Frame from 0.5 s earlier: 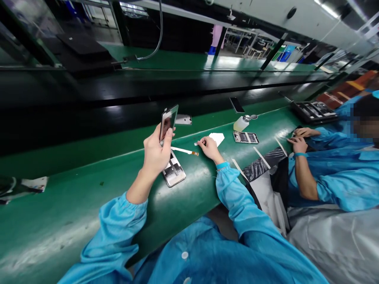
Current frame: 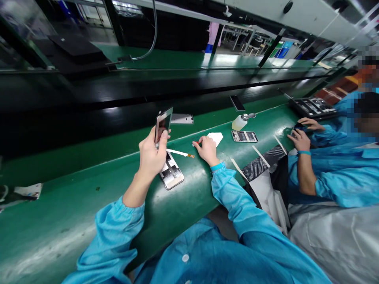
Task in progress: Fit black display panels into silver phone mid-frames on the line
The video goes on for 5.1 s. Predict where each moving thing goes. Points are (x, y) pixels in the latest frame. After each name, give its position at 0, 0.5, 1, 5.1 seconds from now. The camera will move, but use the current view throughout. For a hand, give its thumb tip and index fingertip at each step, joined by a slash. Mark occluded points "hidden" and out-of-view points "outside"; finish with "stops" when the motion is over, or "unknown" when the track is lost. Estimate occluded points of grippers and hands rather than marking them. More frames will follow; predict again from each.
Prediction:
black display panel with flex cable: (163, 126) (169, 139) (196, 124) (195, 124)
silver phone mid-frame: (181, 119) (181, 119) (181, 119) (161, 143)
left hand: (167, 133)/(167, 127) (166, 131)/(173, 133) (187, 121)/(173, 108) (109, 121)/(131, 111)
right hand: (195, 142)/(199, 144) (175, 134)/(171, 149) (199, 119)/(188, 120) (207, 123)/(188, 124)

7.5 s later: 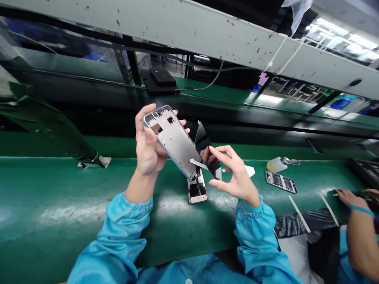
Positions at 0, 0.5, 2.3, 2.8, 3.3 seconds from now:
black display panel with flex cable: (207, 151) (208, 145) hidden (204, 161) (210, 170)
silver phone mid-frame: (173, 142) (175, 139) hidden hidden (207, 147)

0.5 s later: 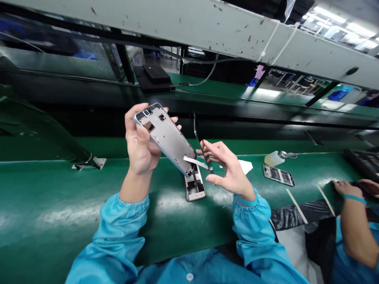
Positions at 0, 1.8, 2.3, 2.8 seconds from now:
black display panel with flex cable: (201, 144) hidden (199, 159) (205, 168)
silver phone mid-frame: (166, 139) hidden hidden (202, 145)

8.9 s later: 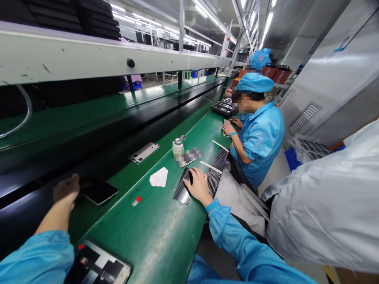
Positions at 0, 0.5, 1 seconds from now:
black display panel with flex cable: (98, 191) (112, 176) (112, 176)

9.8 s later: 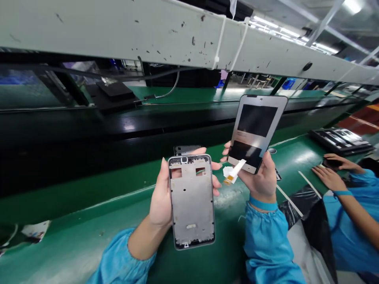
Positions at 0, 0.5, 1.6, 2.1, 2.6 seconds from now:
silver phone mid-frame: (192, 201) (190, 204) (148, 163) (154, 158) (159, 154)
black display panel with flex cable: (256, 134) (267, 137) (200, 159) (205, 154) (210, 148)
left hand: (167, 154)/(205, 150) (163, 155)/(205, 151) (87, 153)/(117, 123) (221, 143)/(226, 126) (101, 146)/(131, 119)
right hand: (266, 150)/(235, 146) (278, 157)/(247, 143) (206, 202)/(203, 164) unknown

